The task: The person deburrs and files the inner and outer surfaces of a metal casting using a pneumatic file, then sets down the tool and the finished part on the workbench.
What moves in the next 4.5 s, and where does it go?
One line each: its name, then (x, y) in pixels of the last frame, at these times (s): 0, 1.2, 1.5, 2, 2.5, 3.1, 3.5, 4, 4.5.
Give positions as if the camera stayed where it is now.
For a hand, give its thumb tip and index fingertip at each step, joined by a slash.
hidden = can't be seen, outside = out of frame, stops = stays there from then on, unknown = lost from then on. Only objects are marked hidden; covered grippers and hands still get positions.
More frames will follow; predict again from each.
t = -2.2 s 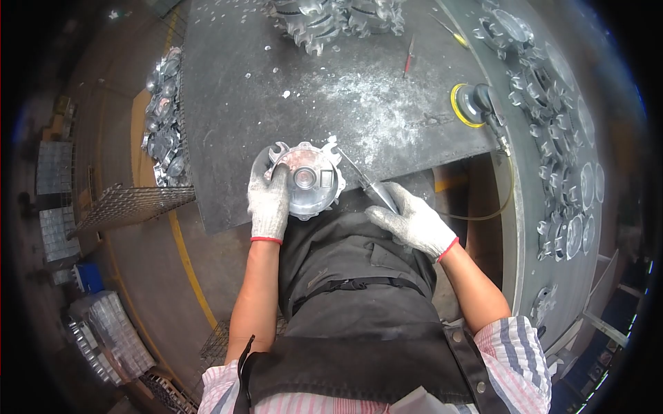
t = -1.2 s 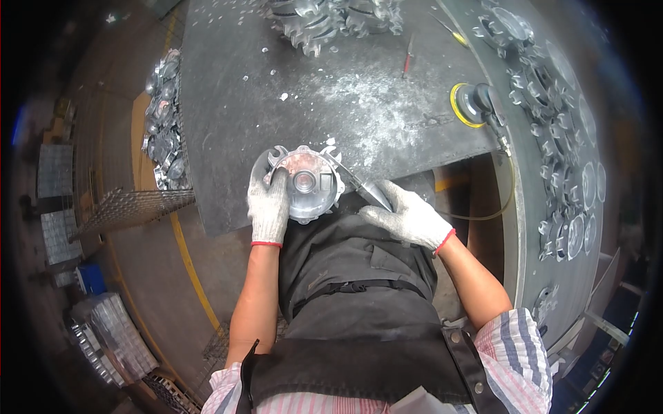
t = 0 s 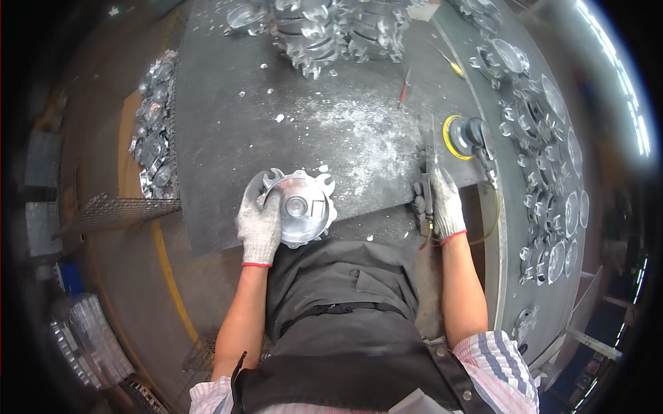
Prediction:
round silver metal casting: (296, 207) (293, 207) (293, 208) (294, 208) (294, 208) (294, 207) (295, 208) (296, 202) (291, 184)
pneumatic file: (428, 186) (427, 188) (428, 187) (428, 189) (427, 189) (427, 188) (427, 191) (429, 181) (437, 164)
left hand: (274, 190)/(263, 175) (275, 187)/(266, 172) (273, 189)/(266, 174) (275, 188)/(265, 174) (275, 189)/(264, 174) (275, 188)/(264, 174) (277, 187)/(264, 174) (274, 185)/(259, 159) (183, 94)/(169, 98)
right hand: (434, 165)/(424, 166) (431, 170)/(425, 165) (434, 165)/(424, 166) (431, 168)/(424, 168) (433, 166)/(424, 166) (434, 167)/(424, 167) (433, 168)/(427, 169) (438, 157)/(426, 165) (438, 135)/(432, 146)

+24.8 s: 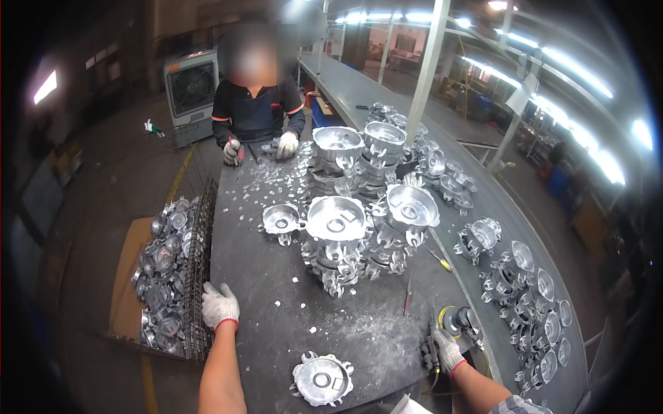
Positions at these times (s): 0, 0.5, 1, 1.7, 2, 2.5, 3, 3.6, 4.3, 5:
left hand: (222, 285)/(205, 286) (222, 286)/(206, 287) (223, 285)/(205, 286) (223, 285)/(205, 284) (222, 285)/(204, 284) (222, 285)/(204, 284) (222, 286)/(204, 284) (226, 285)/(209, 275) (439, 390)/(489, 366) unknown

